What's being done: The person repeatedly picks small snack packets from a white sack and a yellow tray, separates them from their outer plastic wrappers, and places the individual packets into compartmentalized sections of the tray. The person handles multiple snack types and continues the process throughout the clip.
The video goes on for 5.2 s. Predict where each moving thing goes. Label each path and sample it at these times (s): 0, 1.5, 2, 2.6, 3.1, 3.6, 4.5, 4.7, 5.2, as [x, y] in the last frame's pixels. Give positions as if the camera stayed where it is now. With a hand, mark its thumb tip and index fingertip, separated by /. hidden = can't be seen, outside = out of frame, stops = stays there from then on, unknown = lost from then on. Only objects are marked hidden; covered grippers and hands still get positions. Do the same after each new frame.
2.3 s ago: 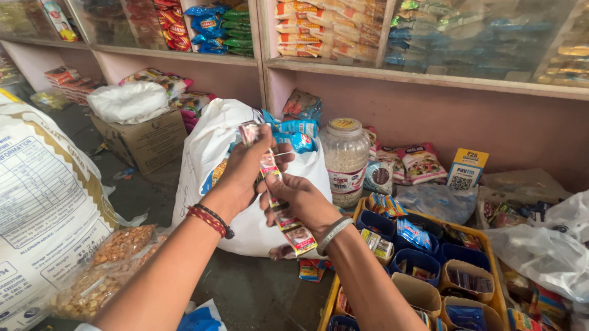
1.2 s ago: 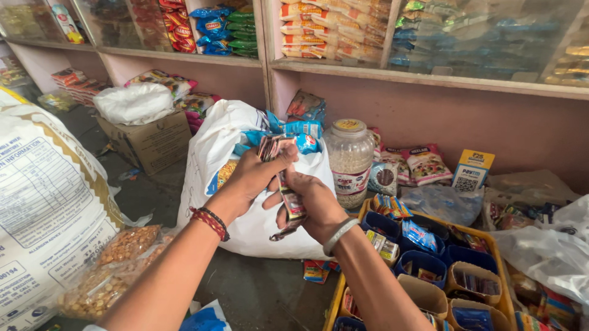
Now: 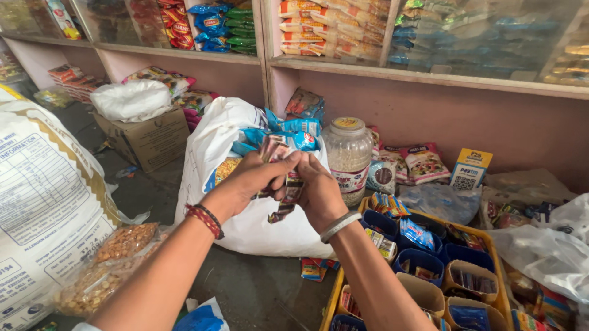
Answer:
pink and brown sachet strip: [282, 173] [273, 157] [263, 148] [261, 149] [261, 151] [292, 171] [328, 195] stops
left hand: [295, 159]/[281, 173] [290, 164]/[287, 170] [275, 148]/[270, 152] [270, 138]/[269, 150] [265, 127]/[272, 144] [314, 156]/[306, 175] [349, 187]/[340, 203] stops
right hand: [300, 154]/[284, 158] [284, 175]/[280, 164] [283, 173]/[283, 188] [285, 165]/[280, 182] [275, 172]/[296, 203] [434, 237]/[440, 232] [480, 254]/[483, 245] [478, 252]/[479, 243] [460, 235]/[466, 230]

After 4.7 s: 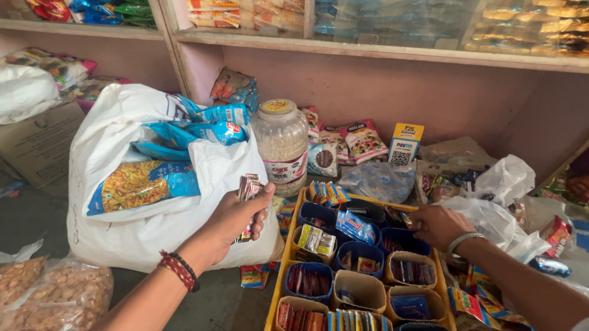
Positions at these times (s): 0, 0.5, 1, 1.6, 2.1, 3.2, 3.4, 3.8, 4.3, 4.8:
pink and brown sachet strip: [248, 200] [250, 201] [257, 209] [279, 204] [288, 207] [309, 221] [306, 220] [307, 219] [328, 221] [332, 225]
left hand: [273, 190]/[265, 209] [274, 192]/[268, 210] [279, 200]/[271, 220] [300, 194]/[293, 210] [310, 194]/[302, 213] [330, 204]/[328, 222] [329, 203]/[321, 224] [330, 205]/[321, 225] [352, 218]/[339, 233] [357, 220]/[345, 234]
right hand: [416, 233]/[415, 224] [398, 219]/[403, 213] [407, 198]/[402, 192] [412, 211]/[414, 209] [404, 240]/[419, 240] [365, 300]/[360, 288] [377, 311]/[378, 310] [380, 302]/[386, 300] outside/[395, 327] [393, 306]/[385, 303]

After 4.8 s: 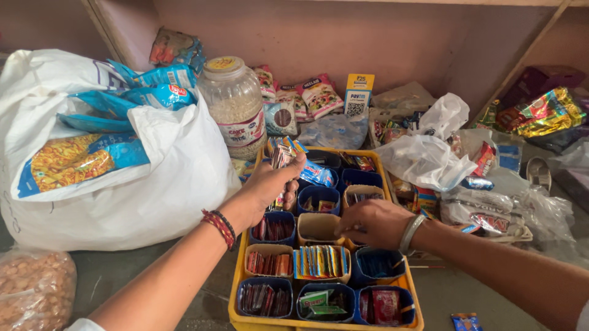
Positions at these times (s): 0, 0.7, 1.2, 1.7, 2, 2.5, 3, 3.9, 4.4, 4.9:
pink and brown sachet strip: [283, 167] [301, 150] [269, 124] [275, 102] [276, 110] [311, 171] [331, 191] [310, 208] [327, 167] [346, 146]
green and white sachet strip: [322, 304] [322, 304] [322, 304] [322, 304] [322, 304] [322, 304] [322, 304] [324, 264] [325, 241] [277, 185]
left hand: [305, 159]/[296, 175] [286, 122]/[304, 152] [238, 113]/[266, 121] [242, 99]/[280, 106] [254, 106]/[295, 123] [279, 157]/[295, 176] [326, 300]/[308, 302] [317, 315]/[317, 315] [322, 236]/[306, 218] [268, 185]/[266, 193]
right hand: [348, 235]/[340, 234] [302, 152]/[294, 161] [267, 132]/[261, 129] [276, 116]/[278, 102] [282, 129]/[280, 117] [310, 171]/[303, 167] [332, 195]/[328, 186] [312, 213]/[313, 203] [329, 169]/[331, 169] [350, 150]/[347, 143]

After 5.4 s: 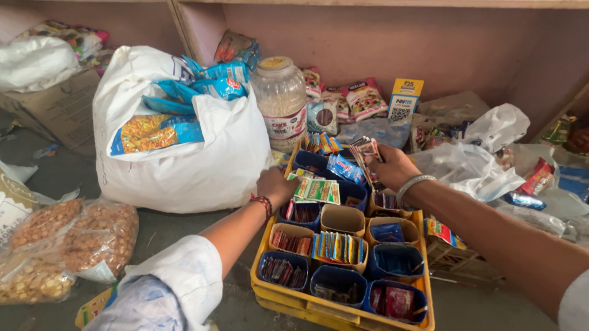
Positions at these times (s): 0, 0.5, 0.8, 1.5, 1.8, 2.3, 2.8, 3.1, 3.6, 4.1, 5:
pink and brown sachet strip: [365, 156] [365, 155] [358, 152] [338, 256] [336, 287] [334, 296] [337, 296] [346, 295] [343, 292] stops
long red, yellow and blue sachet strip: [444, 232] [444, 232] [444, 232] [444, 232] [444, 232] [444, 232] [444, 232] [444, 232] [444, 232] [444, 232] [474, 226]
left hand: [300, 177]/[282, 179] [374, 310]/[342, 303] [364, 325]/[339, 302] [310, 276]/[297, 278] [315, 273]/[313, 273] [327, 281]/[324, 274] [329, 281]/[322, 282] [336, 294]/[328, 284] [334, 296]/[340, 301] [364, 233]/[362, 228] outside/[415, 326]
right hand: [366, 159]/[365, 154] [366, 157]/[365, 152] [359, 158]/[360, 152] [345, 261]/[343, 256] [339, 289]/[349, 283] [331, 292]/[340, 287] [342, 286]/[341, 281] [352, 285]/[354, 280] [406, 191]/[405, 189] [447, 253]/[426, 222] [451, 245]/[447, 221]

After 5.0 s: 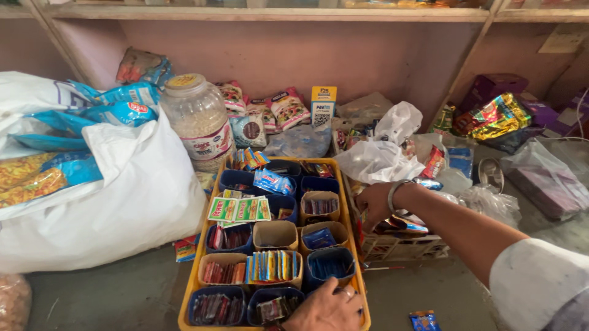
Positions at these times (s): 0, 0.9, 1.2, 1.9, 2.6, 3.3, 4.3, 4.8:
long red, yellow and blue sachet strip: [366, 221] [389, 176] [376, 103] [174, 144] [54, 140] [166, 139] [164, 102] [203, 138]
left hand: [356, 324]/[348, 320] [327, 311]/[316, 321] [328, 310]/[326, 310] [256, 111]/[237, 94] outside [22, 62]/[19, 59] [76, 41]/[90, 39] [164, 95]/[195, 105]
right hand: [369, 235]/[365, 212] [374, 139]/[378, 131] [384, 48]/[383, 35] outside [254, 215]/[246, 196] [250, 155]/[258, 149] [223, 183]/[228, 163] [196, 87]/[178, 81]

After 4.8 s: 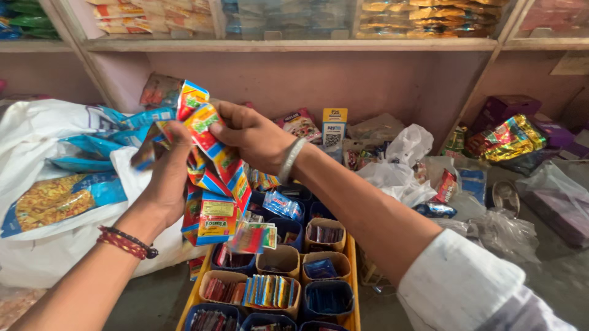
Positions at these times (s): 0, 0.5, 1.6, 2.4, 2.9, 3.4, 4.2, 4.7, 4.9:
long red, yellow and blue sachet strip: [214, 175] [228, 170] [393, 219] stops
clear plastic bag of blue packets: [472, 184] [472, 184] [472, 184] [472, 184] [420, 103] [236, 170] [187, 200] [158, 213] [148, 211]
left hand: [179, 132]/[207, 138] [218, 140]/[221, 128] [338, 173]/[329, 173] [333, 161]/[332, 157] [323, 151]/[305, 144] [231, 158]/[224, 151] [143, 173]/[150, 161] [100, 152]/[116, 155] [92, 153]/[111, 158]
right hand: [208, 125]/[192, 119] [229, 125]/[232, 107] [463, 173]/[470, 177] [468, 207]/[481, 207] [444, 121]/[449, 124] [262, 196]/[256, 187] [198, 145]/[199, 133] [169, 146]/[172, 144] [155, 156]/[160, 150]

